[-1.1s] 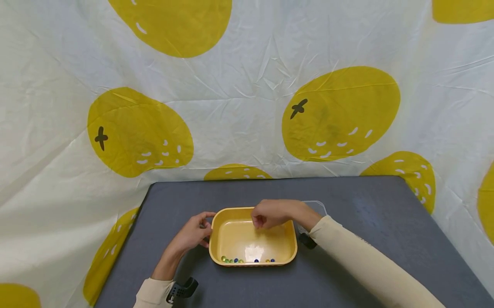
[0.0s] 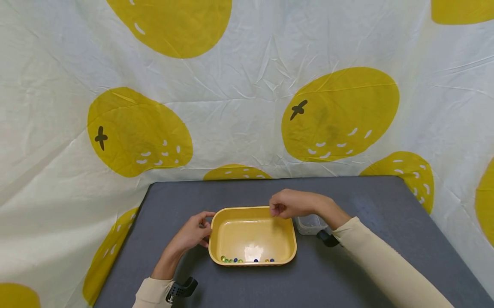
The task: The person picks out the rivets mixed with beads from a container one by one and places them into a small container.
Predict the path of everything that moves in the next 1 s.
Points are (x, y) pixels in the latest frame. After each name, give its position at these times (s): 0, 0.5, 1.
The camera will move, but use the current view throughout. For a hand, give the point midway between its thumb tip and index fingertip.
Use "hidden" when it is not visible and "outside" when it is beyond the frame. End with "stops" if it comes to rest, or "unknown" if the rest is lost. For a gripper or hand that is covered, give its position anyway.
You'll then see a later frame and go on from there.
small metal rivet: (273, 216) (287, 211) hidden
right hand: (282, 217) (296, 213) unknown

